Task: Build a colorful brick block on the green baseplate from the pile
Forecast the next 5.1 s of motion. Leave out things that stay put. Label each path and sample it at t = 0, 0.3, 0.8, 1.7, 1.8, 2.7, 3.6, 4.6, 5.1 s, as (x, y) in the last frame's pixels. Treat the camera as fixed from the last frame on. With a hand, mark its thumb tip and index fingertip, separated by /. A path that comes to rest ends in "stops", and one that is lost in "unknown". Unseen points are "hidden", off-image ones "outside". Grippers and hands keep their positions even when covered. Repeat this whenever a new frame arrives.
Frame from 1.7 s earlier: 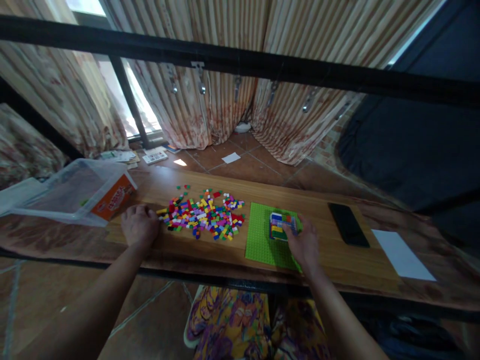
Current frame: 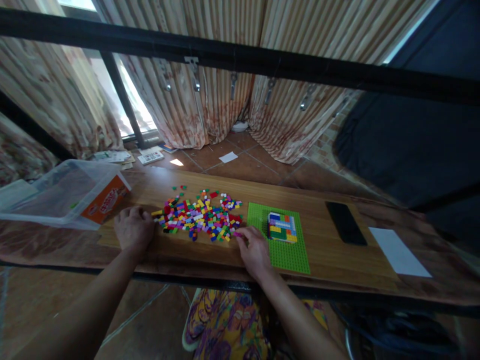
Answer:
small lime green brick: hidden hidden hidden hidden hidden hidden (248, 230) (250, 309) (246, 311)
right hand: (238, 236)/(233, 235) (243, 233)/(240, 232) (244, 229)/(241, 227) (234, 234)/(229, 231) (235, 233)/(230, 232) (230, 231)/(233, 230) (246, 236)/(247, 232) (253, 316)/(246, 310) (251, 317)/(242, 318)

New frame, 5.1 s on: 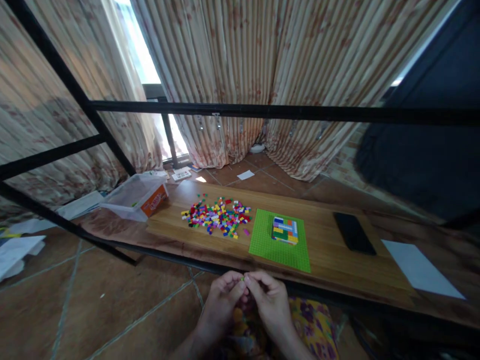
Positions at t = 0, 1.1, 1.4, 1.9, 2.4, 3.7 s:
small lime green brick: (245, 277) (236, 237) (261, 236) hidden hidden hidden
left hand: (250, 281)/(249, 288) (240, 240)/(238, 240) (260, 239)/(262, 237) (270, 228)/(276, 225) (273, 233)/(277, 227) (284, 239)/(281, 226)
right hand: (247, 277)/(242, 282) (249, 228)/(245, 228) (264, 240)/(260, 237) (280, 225)/(277, 225) (281, 225)/(278, 225) (302, 233)/(299, 230)

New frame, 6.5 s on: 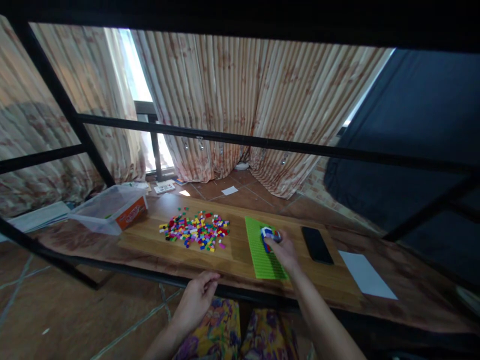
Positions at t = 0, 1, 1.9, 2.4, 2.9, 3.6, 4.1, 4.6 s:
green baseplate with brick block: hidden (257, 262) (254, 274) (258, 254) (262, 251) stops
left hand: (216, 282)/(222, 279) (263, 316)/(258, 255) (239, 265)/(244, 262) (191, 251)/(191, 242) (179, 223)/(175, 219) (185, 224)/(190, 220) (185, 255)/(176, 233) (194, 246)/(180, 226)

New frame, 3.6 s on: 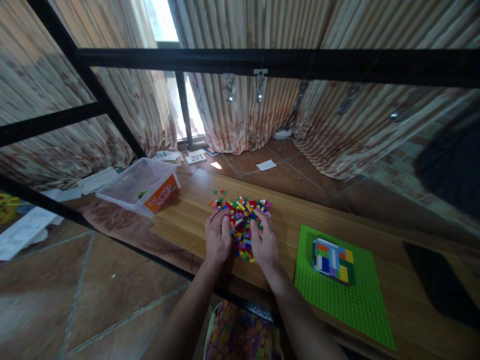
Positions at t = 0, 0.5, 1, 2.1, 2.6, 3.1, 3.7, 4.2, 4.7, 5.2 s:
red brick: hidden hidden hidden (267, 250) (290, 289) (293, 338) (263, 293) (253, 275) (258, 272) (331, 242)
small dark green brick: hidden hidden hidden (277, 249) (309, 306) outside hidden hidden hidden hidden
left hand: (226, 219)/(231, 211) (226, 257)/(214, 227) (236, 246)/(218, 218) (272, 257)/(274, 242) (305, 317)/(300, 296) outside/(304, 348) (271, 301)/(263, 288) (256, 275)/(255, 267) (263, 274)/(261, 264) (305, 260)/(309, 250)
right hand: (255, 222)/(253, 210) (252, 268)/(271, 234) (255, 241)/(270, 219) (281, 256)/(274, 243) (312, 316)/(305, 305) outside (344, 279)/(334, 275) (278, 250)/(275, 253) (264, 282)/(258, 268) (335, 249)/(332, 241)

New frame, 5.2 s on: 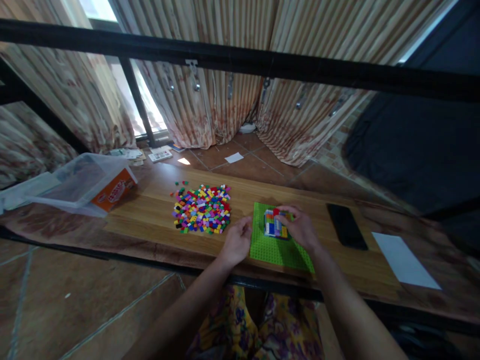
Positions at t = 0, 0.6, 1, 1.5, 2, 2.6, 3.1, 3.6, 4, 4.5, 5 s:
red brick: (276, 212) (271, 212) (270, 212) (270, 212) (270, 212) (265, 212) stops
left hand: (253, 228)/(257, 220) (262, 224)/(268, 212) (263, 226)/(270, 211) (265, 229)/(270, 212) (266, 231)/(269, 211) (238, 230)/(245, 218) (153, 211)/(152, 203) (157, 210)/(158, 202) stops
right hand: (276, 215)/(275, 211) (272, 215)/(271, 211) (272, 215)/(269, 211) (271, 216)/(268, 217) (271, 216)/(270, 220) (271, 216)/(267, 211) (263, 212)/(262, 210) (229, 192)/(224, 191) (215, 191)/(210, 192) (215, 194)/(211, 195) (221, 190)/(217, 186)

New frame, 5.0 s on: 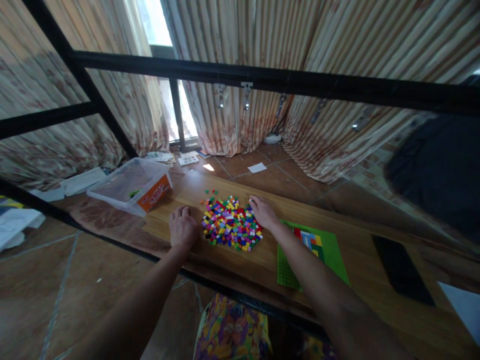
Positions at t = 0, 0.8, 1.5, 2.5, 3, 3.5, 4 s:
right hand: (251, 202)/(247, 198) (245, 200)/(242, 196) (200, 200)/(200, 194) (221, 195)/(220, 201) (210, 204)/(213, 211) (226, 225)/(222, 224) (203, 227)/(198, 224)

